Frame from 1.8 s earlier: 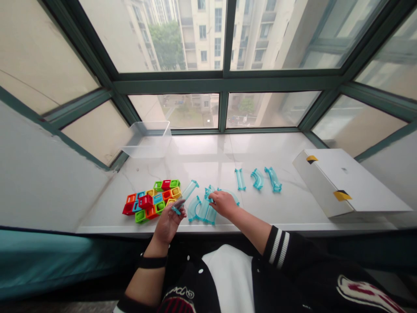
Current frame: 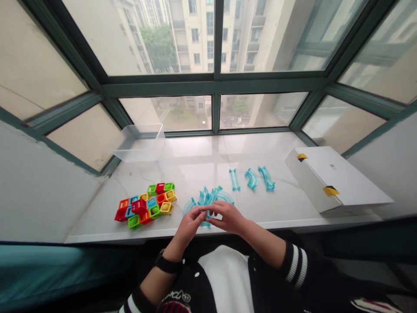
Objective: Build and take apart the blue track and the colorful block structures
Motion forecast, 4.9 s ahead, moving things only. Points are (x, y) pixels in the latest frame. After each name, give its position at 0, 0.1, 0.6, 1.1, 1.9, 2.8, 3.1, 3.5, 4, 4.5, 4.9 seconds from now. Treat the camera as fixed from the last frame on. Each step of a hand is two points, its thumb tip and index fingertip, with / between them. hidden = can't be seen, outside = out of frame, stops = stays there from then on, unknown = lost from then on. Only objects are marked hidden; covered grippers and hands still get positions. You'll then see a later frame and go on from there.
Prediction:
straight translucent blue track piece: (211, 205) (212, 204) (215, 201) (229, 189) (235, 177) stops
left hand: (207, 212)/(210, 210) (209, 214)/(211, 209) (210, 215)/(210, 204) (227, 211)/(228, 201) (239, 191)/(235, 184) stops
right hand: (207, 220)/(203, 211) (209, 220)/(205, 213) (218, 214)/(217, 212) (234, 203)/(232, 202) (240, 187)/(237, 184) (240, 187)/(237, 184) (240, 187)/(237, 185) (239, 187)/(237, 183) (239, 190)/(239, 181) stops

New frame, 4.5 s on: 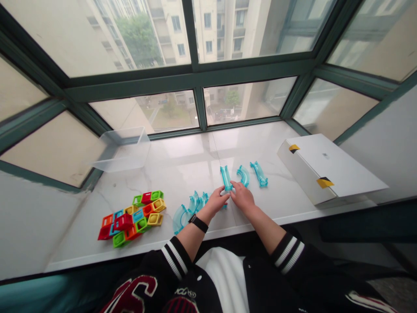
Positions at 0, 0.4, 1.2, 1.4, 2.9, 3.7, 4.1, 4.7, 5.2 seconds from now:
left hand: (232, 194)/(226, 186) (232, 194)/(226, 185) (232, 194)/(225, 185) (231, 194)/(225, 186) (231, 194)/(225, 185) (231, 194)/(225, 185) (222, 191)/(217, 182) (174, 220)/(173, 211) (179, 231)/(177, 217)
right hand: (232, 192)/(231, 182) (232, 192)/(231, 182) (231, 192)/(231, 182) (232, 191)/(232, 181) (234, 189)/(233, 181) (233, 189)/(232, 181) (237, 192)/(235, 183) (232, 206)/(227, 197) (229, 209)/(225, 201)

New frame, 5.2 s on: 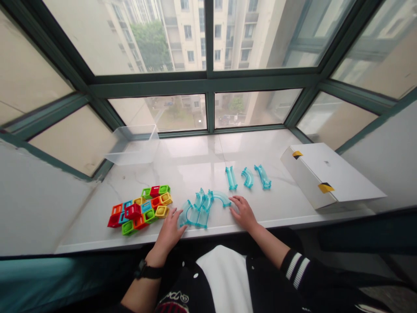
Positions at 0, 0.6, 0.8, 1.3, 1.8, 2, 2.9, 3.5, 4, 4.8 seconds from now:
curved translucent blue track piece: (185, 212) (180, 209) (178, 207) (192, 208) (223, 200) (222, 202) (238, 186) (257, 171) (249, 174) (248, 174)
left hand: (184, 224)/(182, 211) (180, 221)/(179, 208) (178, 218)/(177, 206) (191, 214)/(191, 203) (215, 208)/(212, 202) (211, 206)/(208, 203) (210, 200)/(209, 197) (204, 205)/(204, 202) (195, 206)/(194, 204) (196, 208)/(195, 206)
right hand: (233, 208)/(229, 199) (233, 207)/(230, 199) (233, 207)/(230, 199) (234, 206)/(231, 198) (232, 204)/(229, 190) (235, 204)/(230, 198) (246, 200)/(244, 201) (261, 184)/(259, 183) (255, 183)/(252, 183) (253, 184)/(250, 182)

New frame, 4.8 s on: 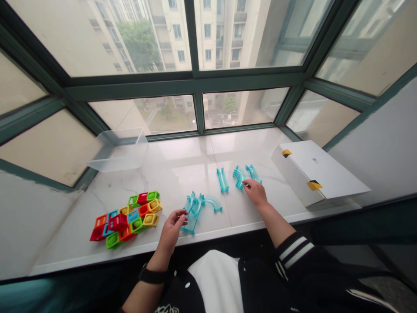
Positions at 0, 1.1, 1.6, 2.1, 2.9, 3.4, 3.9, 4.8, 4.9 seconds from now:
right hand: (245, 185)/(242, 184) (245, 186)/(242, 183) (245, 188)/(244, 179) (230, 211)/(224, 203) (224, 217)/(217, 206) stops

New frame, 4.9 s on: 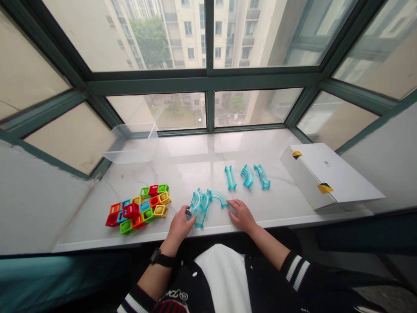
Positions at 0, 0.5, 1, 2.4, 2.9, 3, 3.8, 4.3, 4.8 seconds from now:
curved translucent blue track piece: (196, 199) (196, 195) (215, 197) (226, 191) (242, 181) (248, 178) (250, 171) stops
straight translucent blue track piece: (192, 216) (188, 209) (205, 211) (204, 206) (223, 195) (231, 192) (250, 180) stops
left hand: (194, 216)/(191, 209) (192, 212)/(189, 202) (208, 218)/(206, 205) (214, 211)/(207, 216) (230, 201)/(231, 200) (235, 199)/(238, 194) (252, 189)/(254, 183) stops
right hand: (231, 211)/(226, 201) (233, 209)/(230, 198) (218, 214)/(216, 209) (233, 208)/(233, 204) (245, 198)/(243, 193) (249, 194)/(246, 190) (256, 181)/(251, 181) stops

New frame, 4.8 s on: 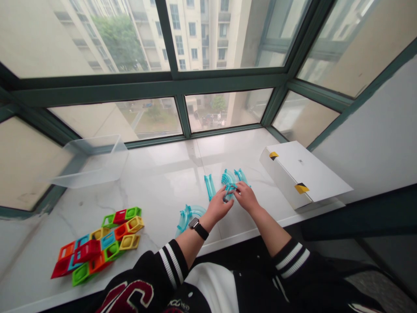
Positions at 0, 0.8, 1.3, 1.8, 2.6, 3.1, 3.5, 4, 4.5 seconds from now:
straight translucent blue track piece: (229, 191) (229, 191) (214, 193) (193, 212) (211, 201) (210, 187) stops
left hand: (232, 200)/(233, 191) (232, 200)/(232, 192) (224, 198)/(220, 196) (195, 208)/(202, 217) (205, 216)/(203, 206) (212, 206)/(210, 196) stops
right hand: (235, 190)/(232, 192) (234, 191)/(231, 191) (238, 197)/(235, 189) (205, 240)/(198, 232) (220, 217)/(215, 215) (218, 197)/(214, 194) stops

